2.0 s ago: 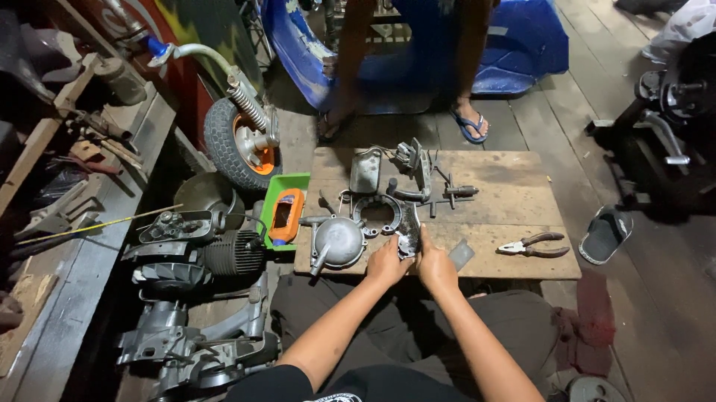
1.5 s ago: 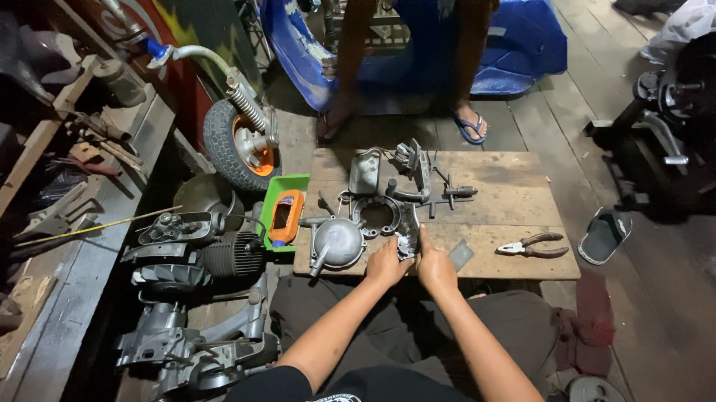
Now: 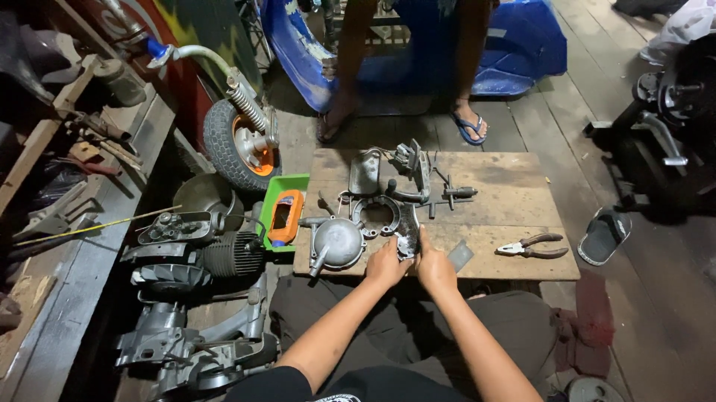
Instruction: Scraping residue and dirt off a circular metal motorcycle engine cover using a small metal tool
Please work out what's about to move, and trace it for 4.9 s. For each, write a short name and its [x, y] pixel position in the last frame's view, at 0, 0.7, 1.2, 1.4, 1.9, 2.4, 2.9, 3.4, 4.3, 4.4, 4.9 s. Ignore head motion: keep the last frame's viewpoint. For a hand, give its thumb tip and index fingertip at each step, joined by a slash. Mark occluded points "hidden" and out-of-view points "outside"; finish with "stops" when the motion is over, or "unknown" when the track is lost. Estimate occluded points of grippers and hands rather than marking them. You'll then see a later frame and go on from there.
wire brush: [412, 228] [412, 228] [413, 228] [413, 228] [428, 229] [430, 229] [432, 229] [433, 231] [425, 226] [433, 230] [435, 235]
small silver metal engine part: [403, 246] [403, 247] [404, 247] [404, 247] [411, 244] [419, 242] [420, 244] [421, 243] [419, 242] [418, 243] [421, 250]
left hand: [409, 262]/[396, 242] [409, 262]/[396, 243] [410, 263]/[397, 243] [410, 263]/[396, 243] [415, 259]/[402, 235] [419, 255]/[410, 237] [421, 257]/[411, 243] [423, 256]/[413, 243] [421, 256]/[409, 239] [420, 257]/[410, 239] [420, 264]/[416, 238]
right hand: [421, 255]/[423, 230] [423, 256]/[425, 230] [422, 256]/[424, 231] [423, 255]/[425, 229] [436, 250]/[439, 230] [437, 250]/[442, 229] [439, 249]/[445, 231] [439, 255]/[446, 233] [433, 259]/[436, 229] [440, 257]/[445, 231] [441, 261]/[446, 238]

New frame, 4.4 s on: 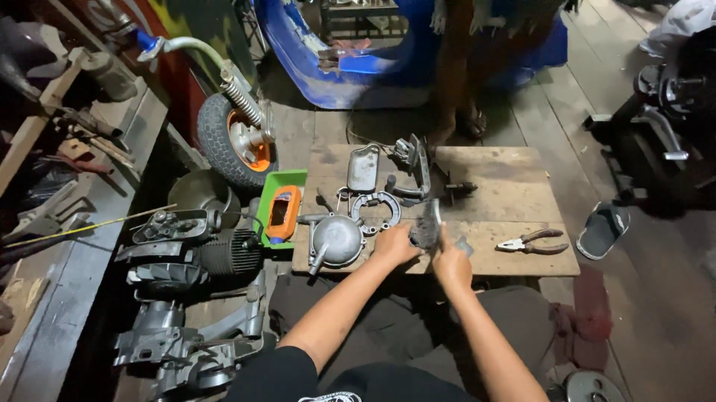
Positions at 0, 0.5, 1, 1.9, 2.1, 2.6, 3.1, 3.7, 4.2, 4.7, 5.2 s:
left hand: [418, 251]/[408, 233] [419, 258]/[415, 232] [402, 256]/[405, 219] [412, 266]/[404, 231] [413, 267]/[408, 234] [416, 268]/[406, 239] [414, 266]/[405, 241] stops
right hand: [439, 251]/[444, 224] [439, 254]/[445, 231] [437, 256]/[442, 231] [432, 252]/[435, 224] [431, 254]/[437, 230] stops

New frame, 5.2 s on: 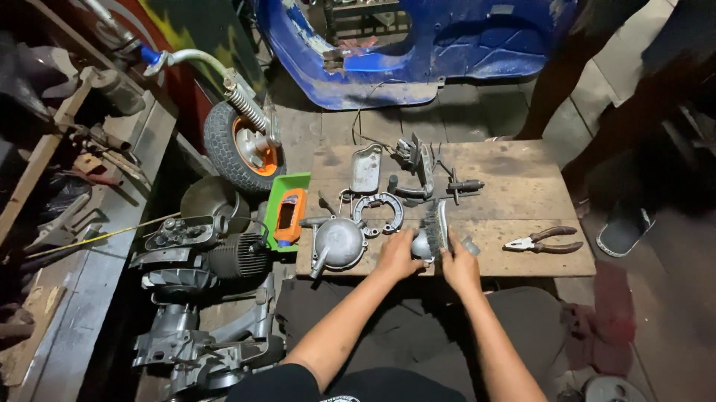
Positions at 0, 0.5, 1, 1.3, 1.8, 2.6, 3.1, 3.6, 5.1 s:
right hand: [442, 249]/[448, 232] [442, 250]/[449, 231] [442, 248]/[449, 229] [441, 254]/[449, 234] [457, 248]/[462, 233] [447, 254]/[453, 239] stops

